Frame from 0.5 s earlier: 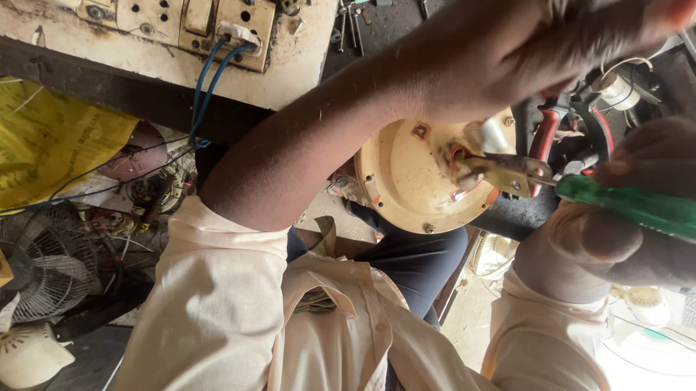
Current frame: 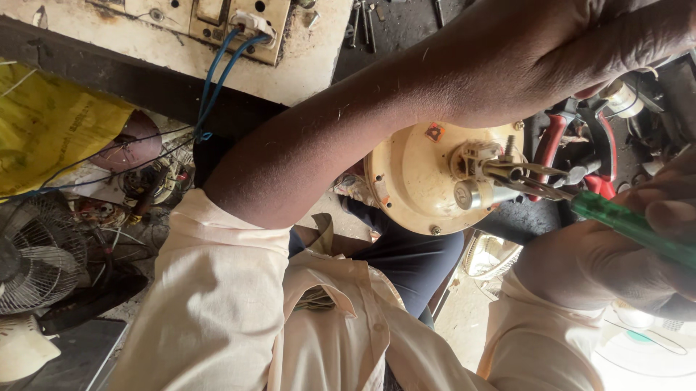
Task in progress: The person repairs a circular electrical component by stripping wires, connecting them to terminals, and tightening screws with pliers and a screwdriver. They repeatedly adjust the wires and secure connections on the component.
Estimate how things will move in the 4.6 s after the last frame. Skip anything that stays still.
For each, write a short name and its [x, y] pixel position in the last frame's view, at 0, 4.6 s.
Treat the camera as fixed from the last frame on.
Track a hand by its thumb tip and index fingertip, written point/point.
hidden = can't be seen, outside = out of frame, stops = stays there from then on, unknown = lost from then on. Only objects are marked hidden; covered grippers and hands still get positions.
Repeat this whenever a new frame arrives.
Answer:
cream circular fan motor: [444, 165] [460, 113]
green-handled screwdriver: [614, 217] [621, 76]
left hand: [621, 41]/[631, 42] [602, 38]/[565, 53]
right hand: [681, 261]/[652, 208] outside

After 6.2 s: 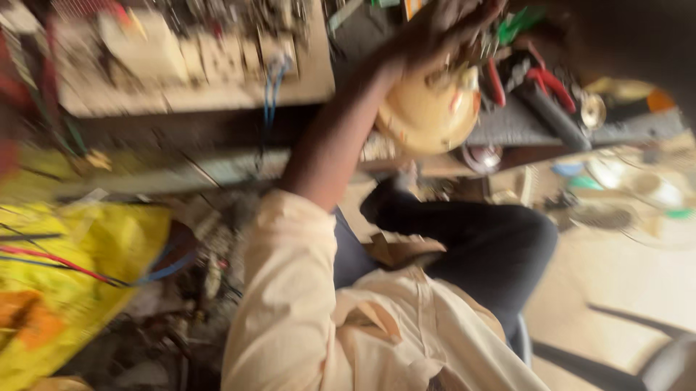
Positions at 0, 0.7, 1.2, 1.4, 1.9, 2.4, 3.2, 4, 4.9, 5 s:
cream circular fan motor: [428, 105] [445, 107] [446, 102] [449, 99] [452, 95] [447, 101] [453, 97] [435, 107] [447, 101] [450, 99]
green-handled screwdriver: [518, 25] hidden hidden hidden hidden hidden hidden hidden [541, 120] [541, 116]
left hand: [491, 18]/[489, 28] [521, 6]/[478, 44] outside/[489, 32] outside/[487, 29] [527, 6]/[472, 38] [528, 12]/[483, 34] outside/[463, 31] [529, 4]/[487, 29] [521, 20]/[472, 50] [524, 18]/[477, 45]
right hand: [522, 36]/[507, 24] [563, 51]/[570, 43] [574, 10]/outside [560, 20]/[570, 17] [559, 39]/[564, 24] [576, 50]/[565, 28] [558, 46]/[558, 36] [572, 60]/[572, 45] [575, 104]/[568, 93] [580, 105]/[570, 94]

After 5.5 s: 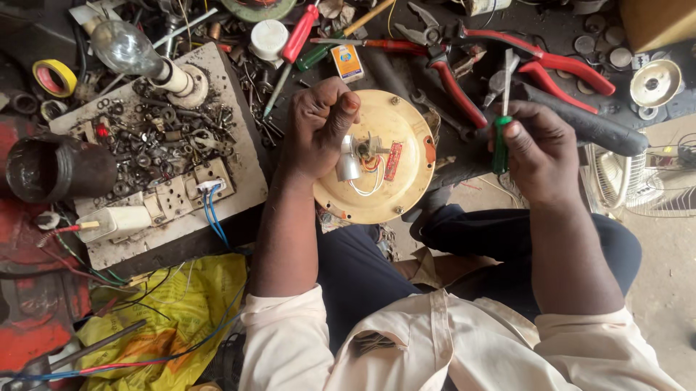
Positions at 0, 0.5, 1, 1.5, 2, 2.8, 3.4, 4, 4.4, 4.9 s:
green-handled screwdriver: [502, 125] [463, 125] [437, 121] stops
left hand: [353, 101]/[350, 119] [317, 63]/[335, 96] [281, 52]/[298, 59] [258, 164]/[270, 151] [387, 256]/[404, 256] [393, 251]/[412, 249] [403, 268]/[416, 247] [316, 247]/[331, 238] [386, 154]/[346, 142] [363, 171]/[357, 135]
right hand: [508, 125]/[502, 108] [462, 134]/[471, 122] [463, 108]/[466, 96] [484, 150]/[487, 143] [414, 312]/[409, 299] [403, 296]/[407, 279] [426, 267]/[419, 260] [425, 268]/[419, 264] [418, 274]/[413, 266] [414, 261]/[413, 254]

